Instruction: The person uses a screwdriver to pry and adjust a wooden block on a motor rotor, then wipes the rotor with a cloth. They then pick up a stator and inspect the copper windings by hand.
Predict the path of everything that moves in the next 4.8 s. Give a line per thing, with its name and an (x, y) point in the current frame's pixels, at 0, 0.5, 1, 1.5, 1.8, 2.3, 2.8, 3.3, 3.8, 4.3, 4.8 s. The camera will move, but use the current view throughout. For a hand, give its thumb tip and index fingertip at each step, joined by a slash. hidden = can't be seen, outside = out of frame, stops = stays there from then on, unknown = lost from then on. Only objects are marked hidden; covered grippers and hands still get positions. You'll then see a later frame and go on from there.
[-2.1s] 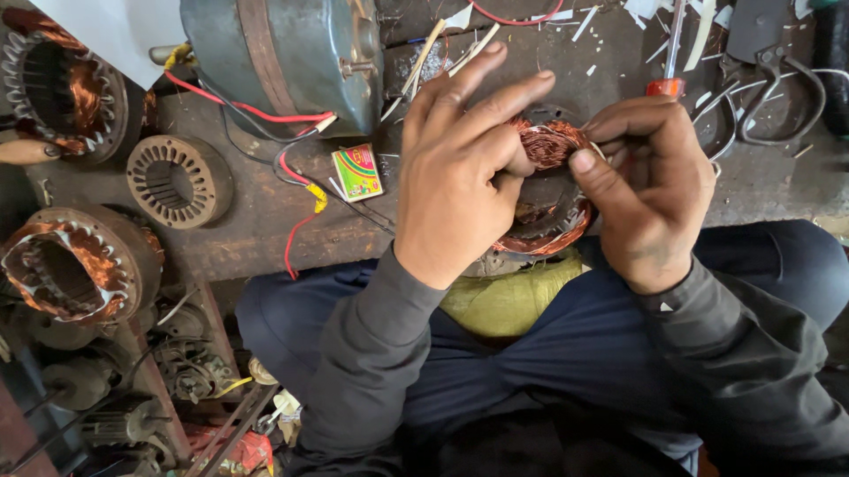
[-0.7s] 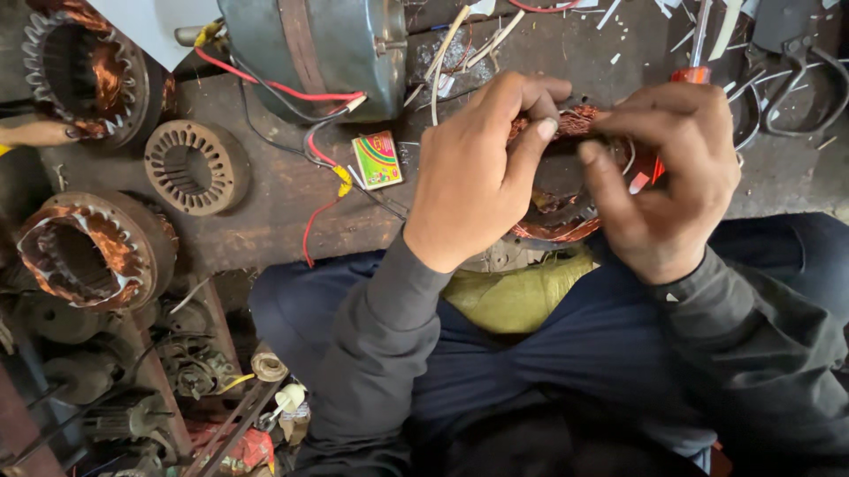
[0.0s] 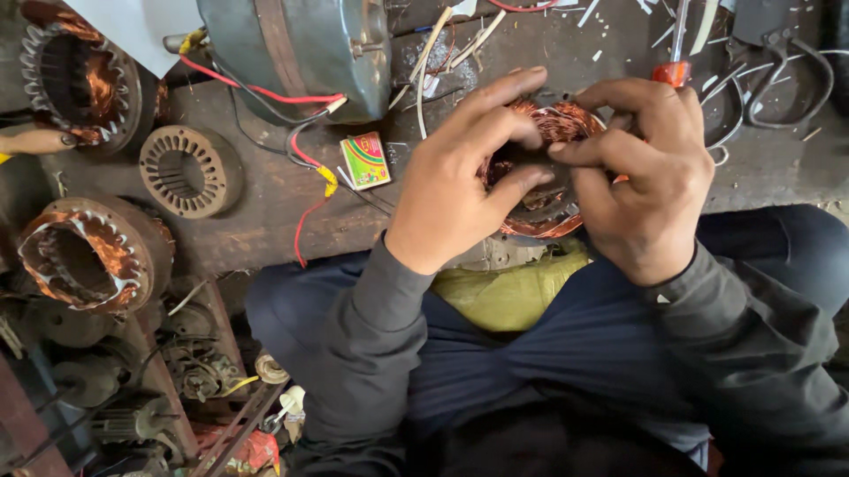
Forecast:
white insulation paper strip: hidden hidden hidden hidden hidden hidden (539, 227) (544, 213) (538, 213) (548, 209) (560, 204)
left hand: (546, 179)/(524, 149) (532, 184)/(510, 125) (494, 162)/(504, 77) (498, 160)/(512, 77) (512, 184)/(490, 99) (513, 238)/(508, 209) (525, 225)/(491, 223) (528, 205)/(498, 207) (525, 247)/(496, 145) (545, 250)/(535, 223) (543, 233)/(523, 229)
right hand: (590, 156)/(570, 151) (588, 146)/(573, 135) (545, 158)/(588, 112) (548, 115)/(564, 97) (615, 124)/(627, 101) (560, 202)/(565, 182) (565, 211)/(566, 202) (570, 220)/(565, 188) (587, 211)/(592, 201) (634, 169)/(642, 158) (668, 114)/(673, 105)

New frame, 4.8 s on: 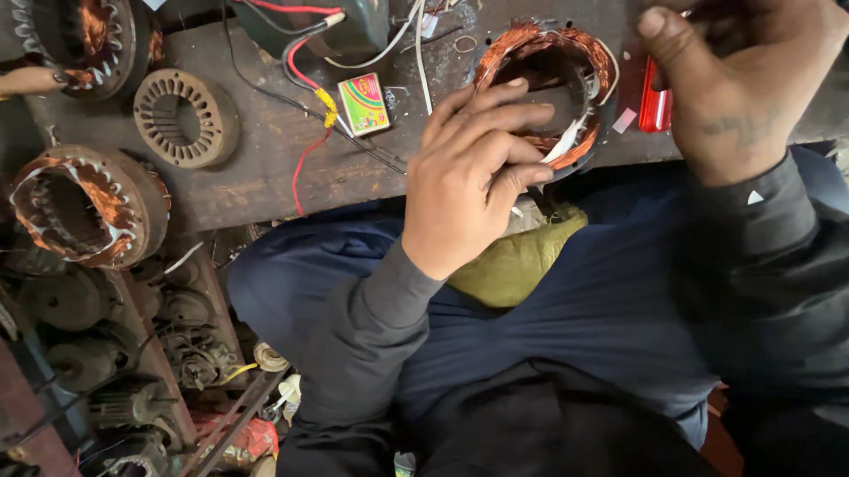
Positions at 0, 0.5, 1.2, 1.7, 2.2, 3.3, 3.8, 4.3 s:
stator with copper windings: (545, 99) (543, 106) (538, 114) (540, 116) (528, 110) (534, 114) stops
white insulation paper strip: (564, 142) (568, 135) (553, 145) (496, 152) hidden (529, 168) stops
left hand: (548, 170)/(527, 167) (550, 148)/(533, 149) (523, 162)/(503, 159) (511, 170)/(481, 175) (551, 206)/(542, 199) (477, 98)/(453, 104) (512, 46)/(481, 40) (492, 31)/(468, 27)
right hand: (670, 39)/(674, 31) (620, 67)/(626, 52) (593, 165)/(589, 144) (595, 153)/(598, 149) (587, 151)/(585, 141) (586, 155)/(586, 138) (568, 83)/(590, 46) (564, 87)/(578, 70)

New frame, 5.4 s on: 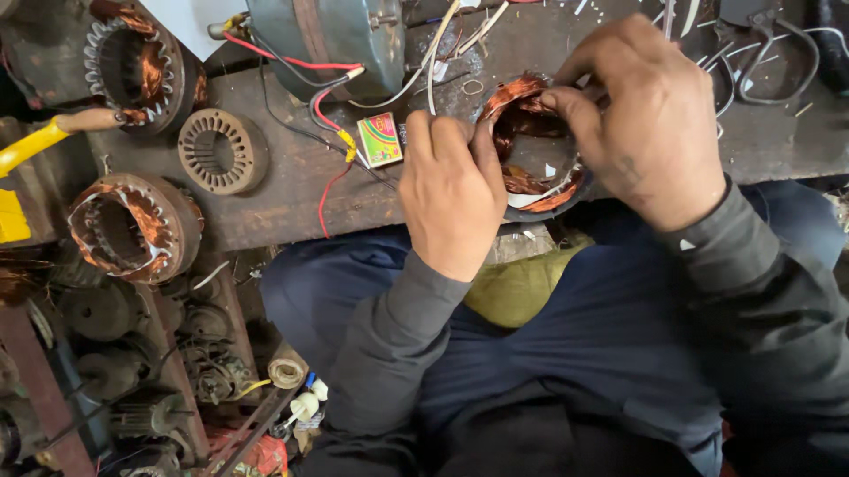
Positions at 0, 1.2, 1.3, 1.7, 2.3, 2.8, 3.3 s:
stator with copper windings: (535, 146) (537, 151) (540, 150) (537, 153) (534, 153) (532, 159) (525, 161)
white insulation paper strip: hidden (514, 105) (517, 103) (514, 108) (514, 103) (510, 108) (503, 119)
left hand: (487, 127)/(465, 138) (482, 134)/(469, 139) (483, 131)/(468, 141) (485, 133)/(468, 138) (485, 133)/(466, 136) (494, 229)/(507, 196) (495, 225)/(497, 196)
right hand: (561, 94)/(575, 79) (556, 119)/(576, 94) (564, 97)/(574, 82) (565, 97)/(578, 92) (566, 94)/(580, 85) (556, 108)/(570, 89) (541, 121)/(544, 115)

